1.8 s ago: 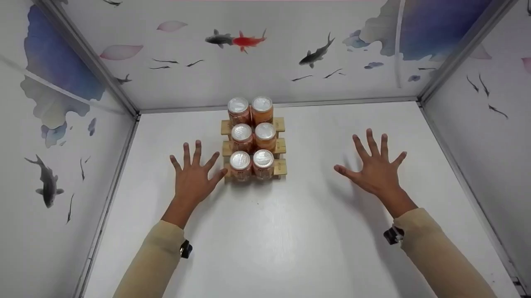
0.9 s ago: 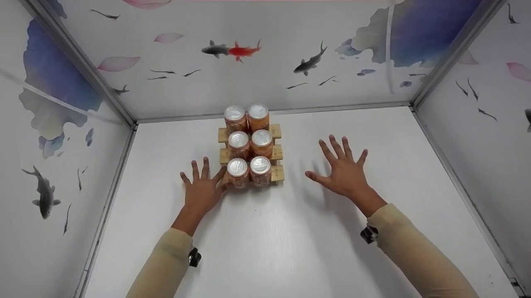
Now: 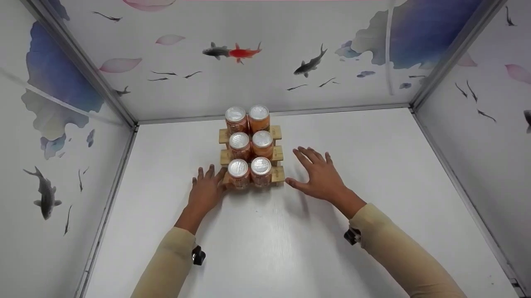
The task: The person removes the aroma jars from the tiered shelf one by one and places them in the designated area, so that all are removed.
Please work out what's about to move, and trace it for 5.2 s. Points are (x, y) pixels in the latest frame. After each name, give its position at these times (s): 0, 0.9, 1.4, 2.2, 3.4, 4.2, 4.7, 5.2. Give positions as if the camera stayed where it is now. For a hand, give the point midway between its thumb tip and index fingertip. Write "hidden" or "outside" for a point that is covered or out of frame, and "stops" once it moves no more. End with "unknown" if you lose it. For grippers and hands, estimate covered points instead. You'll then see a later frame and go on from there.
orange can with silver lid: (261, 171) (261, 171) (261, 171) (261, 170) (272, 169) (289, 165) (297, 161) (303, 161)
right hand: (293, 166) (271, 171) (266, 170) (264, 169) (274, 170) (291, 166) (299, 161) (306, 159)

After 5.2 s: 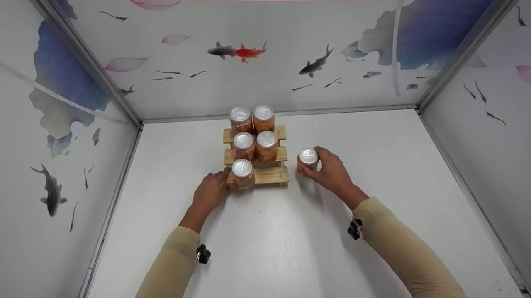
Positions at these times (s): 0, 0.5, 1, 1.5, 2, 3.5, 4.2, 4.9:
right hand: (311, 160) (315, 160) (316, 159) (317, 159) (317, 154) (276, 167) (260, 172) (251, 173)

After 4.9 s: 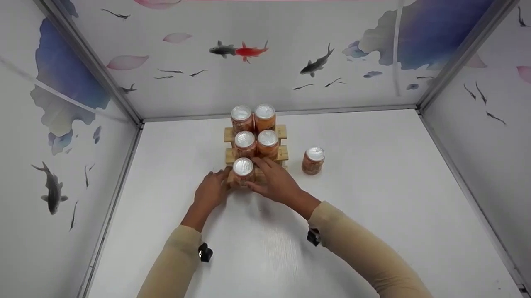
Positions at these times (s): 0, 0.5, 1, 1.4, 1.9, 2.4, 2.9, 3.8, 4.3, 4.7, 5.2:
orange can with silver lid: (243, 172) (243, 171) (243, 171) (244, 171) (246, 171) (257, 169) (272, 168) (301, 168) (313, 169) (323, 171) (334, 164)
right hand: (252, 171) (250, 172) (248, 171) (247, 171) (249, 171) (259, 169) (274, 167) (304, 167) (315, 168) (325, 171) (337, 164)

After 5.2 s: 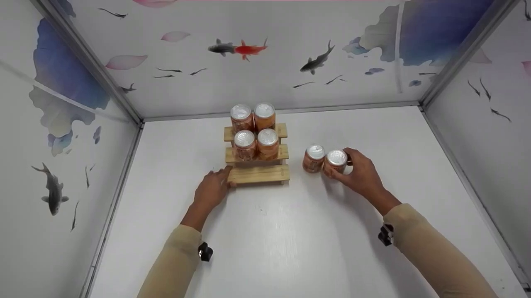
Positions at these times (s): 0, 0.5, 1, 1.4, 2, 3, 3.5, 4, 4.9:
right hand: (338, 162) (339, 157) (338, 156) (338, 157) (336, 146) (290, 142) (276, 142) (272, 142) (272, 141)

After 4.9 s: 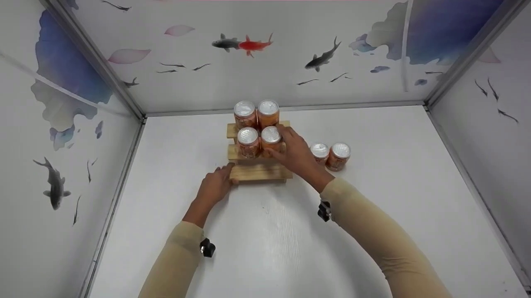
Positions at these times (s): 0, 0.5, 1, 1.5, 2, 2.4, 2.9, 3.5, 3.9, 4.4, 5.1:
orange can with silver lid: (271, 140) (277, 140) (292, 137) (309, 136) (323, 136) (333, 134) (345, 135) (360, 135) (364, 136) (367, 138) (362, 149)
right hand: (276, 138) (280, 138) (295, 136) (312, 134) (326, 133) (336, 132) (349, 131) (363, 131) (367, 132) (370, 135) (364, 147)

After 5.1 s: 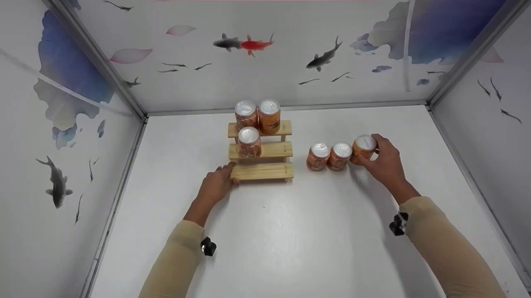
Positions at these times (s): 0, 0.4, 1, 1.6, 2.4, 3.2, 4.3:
right hand: (365, 147) (365, 150) (364, 151) (365, 149) (343, 135) (304, 137) (263, 141)

